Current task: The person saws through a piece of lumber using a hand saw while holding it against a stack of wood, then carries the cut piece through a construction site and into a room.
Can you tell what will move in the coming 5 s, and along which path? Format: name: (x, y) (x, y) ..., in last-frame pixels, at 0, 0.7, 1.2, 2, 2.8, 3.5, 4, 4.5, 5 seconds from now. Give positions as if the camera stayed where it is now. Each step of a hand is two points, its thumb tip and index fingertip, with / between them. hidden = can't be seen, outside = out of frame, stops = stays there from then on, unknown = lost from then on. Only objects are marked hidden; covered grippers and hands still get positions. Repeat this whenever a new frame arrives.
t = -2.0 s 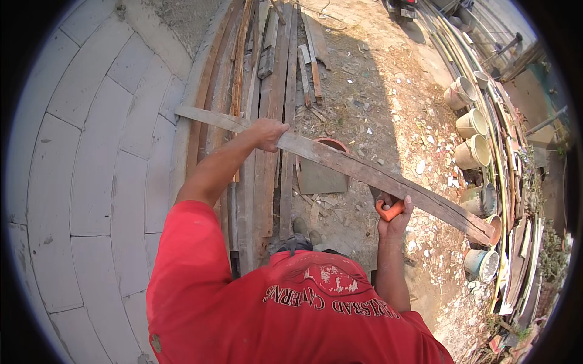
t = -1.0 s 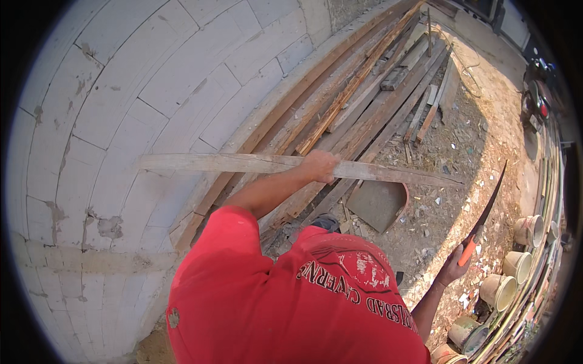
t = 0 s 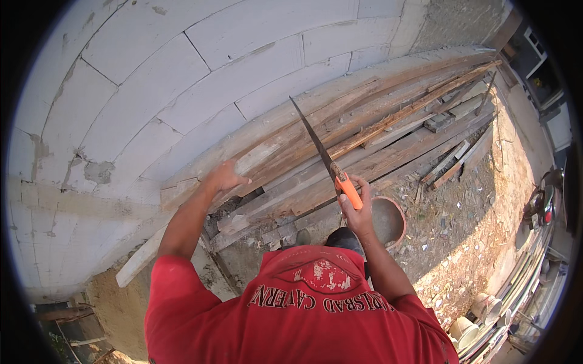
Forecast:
long weathered wooden plank: (246, 162) (241, 166) (251, 167) (237, 191) (234, 198) (244, 190) (243, 191) (246, 197) (240, 200)
hand saw with orange handle: (328, 162) (325, 150) (318, 156) (325, 146) (316, 149) (320, 159) (313, 157) (299, 148) (329, 160)
left hand: (247, 182)/(236, 160) (244, 185)/(225, 164) (251, 190)/(236, 169) (275, 170)/(261, 157) (283, 140)/(271, 146) (281, 138)/(273, 153) (269, 142)/(268, 159) (270, 153)/(268, 163) (271, 141)/(267, 143)
right hand: (342, 197)/(353, 179) (354, 182)/(351, 160) (344, 187)/(343, 165) (349, 173)/(345, 158) (350, 170)/(344, 160) (351, 180)/(345, 172) (341, 175)/(337, 163) (327, 167)/(322, 150) (358, 182)/(354, 169)

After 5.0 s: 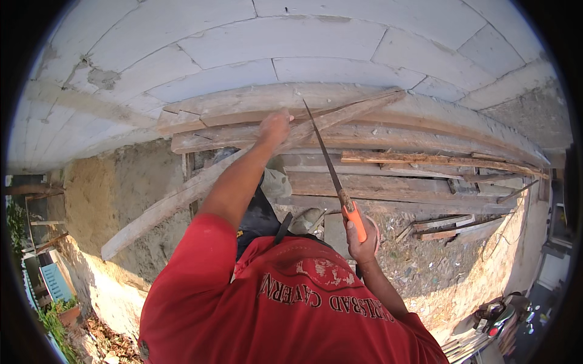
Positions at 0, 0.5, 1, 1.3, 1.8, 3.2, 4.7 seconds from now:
hand saw with orange handle: (335, 179) (345, 178) (323, 147) (331, 181) (316, 151) (317, 173) (328, 187)
left hand: (290, 119)/(285, 118) (299, 118)/(288, 112) (286, 154)/(281, 134) (272, 152)/(270, 136) (268, 152)/(267, 137) (267, 157)/(264, 145) (280, 143)/(272, 126)
right hand: (350, 221)/(354, 203) (362, 220)/(357, 215) (338, 182)/(343, 165) (341, 210)/(347, 191) (326, 181)/(331, 164) (330, 208)/(334, 190) (343, 220)/(345, 205)

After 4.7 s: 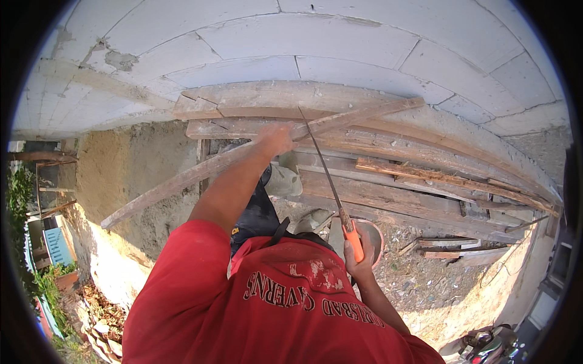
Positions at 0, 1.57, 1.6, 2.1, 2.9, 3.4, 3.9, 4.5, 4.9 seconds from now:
hand saw with orange handle: (336, 197) (341, 192) (343, 201) (335, 186) (335, 199) (333, 187) (317, 153) (325, 177) (322, 163)
left hand: (295, 144)/(289, 125) (296, 144)/(297, 134) (296, 143)/(297, 133) (297, 145)/(296, 134) (292, 149)/(289, 134) (287, 150)/(285, 131) (292, 152)/(285, 130) (292, 149)/(287, 131) (295, 152)/(291, 135)
right hand: (346, 233)/(350, 218) (354, 222)/(356, 210) (357, 238)/(359, 225) (351, 226)/(351, 214) (349, 235)/(350, 225) (340, 224)/(346, 211) (319, 178)/(330, 166) (338, 220)/(343, 207) (334, 202)/(340, 190)

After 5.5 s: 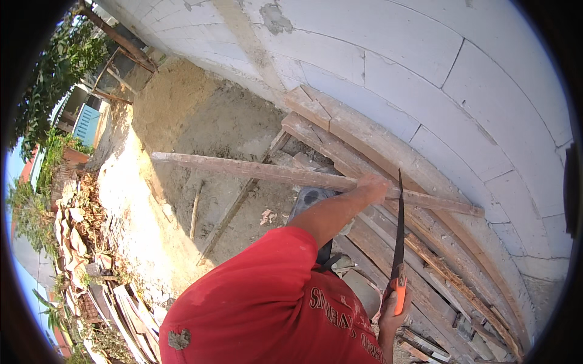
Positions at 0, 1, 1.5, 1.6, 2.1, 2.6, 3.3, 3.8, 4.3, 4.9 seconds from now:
long weathered wooden plank: (330, 182) (331, 176) (338, 176) (335, 177) (334, 179) (335, 180) (326, 179) (323, 178) (324, 179) (318, 177)
hand saw with orange handle: (399, 248) (394, 231) (403, 215) (400, 227) (396, 233) (401, 215) (392, 249) (391, 242) (398, 218) (391, 195)
left hand: (380, 197)/(384, 190) (373, 201)/(376, 185) (378, 192)/(382, 181) (378, 196)/(380, 182) (391, 186)/(374, 185) (395, 188)/(377, 187) (391, 187)/(377, 187) (385, 183)/(374, 186) (388, 185)/(381, 189) (380, 177)/(372, 181)
right hand: (398, 286)/(402, 276) (386, 268)/(394, 260) (397, 245)/(403, 239) (393, 261)/(398, 254) (386, 270)/(395, 262) (396, 247)/(400, 243) (393, 283)/(396, 271) (391, 277)/(393, 268) (403, 247)/(403, 240) (392, 224)/(392, 221)

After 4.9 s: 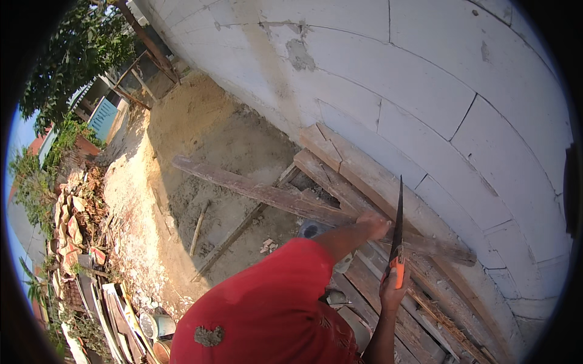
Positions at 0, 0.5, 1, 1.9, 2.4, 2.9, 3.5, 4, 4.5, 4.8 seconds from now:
long weathered wooden plank: (330, 215) (340, 213) (338, 213) (381, 219) (403, 223) (403, 222) (391, 226) (393, 232) (360, 214) (365, 222)
hand saw with orange handle: (397, 241) (398, 262) (389, 281) (389, 304) (408, 251) (409, 256) (396, 275) (400, 263) (403, 248) (404, 251)
left hand: (390, 222)/(381, 225) (392, 220)/(379, 221) (389, 219)/(375, 221) (389, 214)/(372, 212) (394, 213)/(379, 209) (396, 214)/(379, 211) (389, 216)/(374, 212) (391, 221)/(376, 217) (372, 221)/(366, 213) (376, 232)/(372, 220)
right hand: (394, 269)/(394, 265) (392, 297)/(391, 295) (380, 312)/(385, 306) (364, 334)/(377, 323) (393, 267)/(402, 261) (394, 270)/(403, 266) (383, 290)/(393, 284) (387, 279)/(394, 274) (393, 260)/(400, 257) (394, 263)/(400, 261)

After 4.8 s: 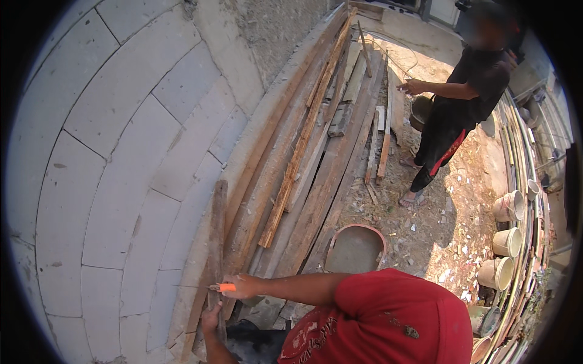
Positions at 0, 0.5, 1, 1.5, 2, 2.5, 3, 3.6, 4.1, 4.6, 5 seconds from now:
long weathered wooden plank: (218, 314) (212, 308) (215, 303) (216, 340) (222, 340) (222, 344) (222, 343) (222, 344) (221, 335) (224, 323) (223, 327)
hand saw with orange handle: (213, 288) (211, 288) (222, 289) (246, 293) (229, 290) (223, 290) (237, 292) (219, 293) (234, 270) (244, 272) (245, 259)
left hand: (220, 304)/(216, 305) (222, 308)/(207, 313) (227, 310)/(209, 308) (221, 307)/(218, 306) (225, 306)/(225, 304) (223, 297)/(221, 302) (214, 295)/(223, 302) (214, 299)/(219, 301) (216, 291)/(214, 293) (171, 292)/(167, 282) (222, 296)/(206, 295)
right hand: (224, 294)/(225, 284) (227, 294)/(224, 283) (239, 296)/(233, 286) (274, 297)/(269, 286) (252, 291)/(250, 283) (241, 286)/(241, 283) (253, 290)/(253, 284) (230, 287)/(234, 285) (257, 280)/(248, 266) (276, 285)/(266, 271) (273, 266)/(270, 255)

